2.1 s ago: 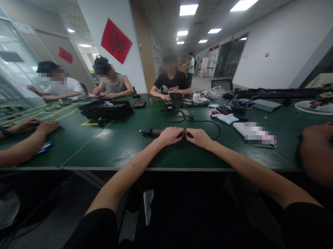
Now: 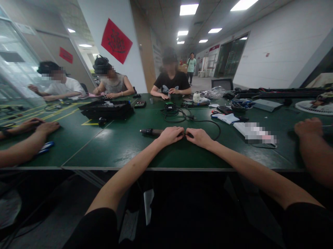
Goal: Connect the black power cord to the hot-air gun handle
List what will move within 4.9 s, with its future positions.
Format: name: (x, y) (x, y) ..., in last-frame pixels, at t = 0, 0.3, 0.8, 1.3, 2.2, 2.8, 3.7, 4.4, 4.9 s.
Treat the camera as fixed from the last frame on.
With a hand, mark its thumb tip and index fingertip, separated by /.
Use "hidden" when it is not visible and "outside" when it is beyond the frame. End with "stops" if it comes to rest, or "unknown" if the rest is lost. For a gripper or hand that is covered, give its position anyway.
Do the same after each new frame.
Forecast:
left hand: (183, 136)/(183, 134) (183, 136)/(183, 134) (182, 137)/(183, 133) (182, 136)/(183, 134) (184, 135)/(183, 132) (177, 130)/(186, 127) (181, 136)/(183, 134) stops

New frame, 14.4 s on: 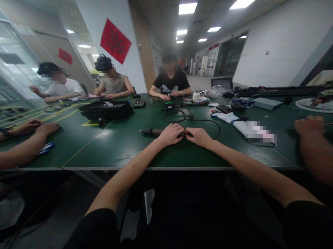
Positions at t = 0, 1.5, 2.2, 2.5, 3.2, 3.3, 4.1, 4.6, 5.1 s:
dark cylindrical hot-air gun handle: (159, 132) (123, 136) (119, 136) (119, 136) (134, 132) (140, 130) (158, 132) stops
black power cord: (211, 120) (173, 122) (165, 119) (166, 119) (186, 124) (191, 123) (211, 118) stops
left hand: (183, 136)/(184, 132) (145, 122)/(144, 123) (139, 122)/(137, 122) (140, 122)/(138, 123) (158, 124)/(157, 125) (165, 125)/(163, 126) (180, 136)/(184, 134) stops

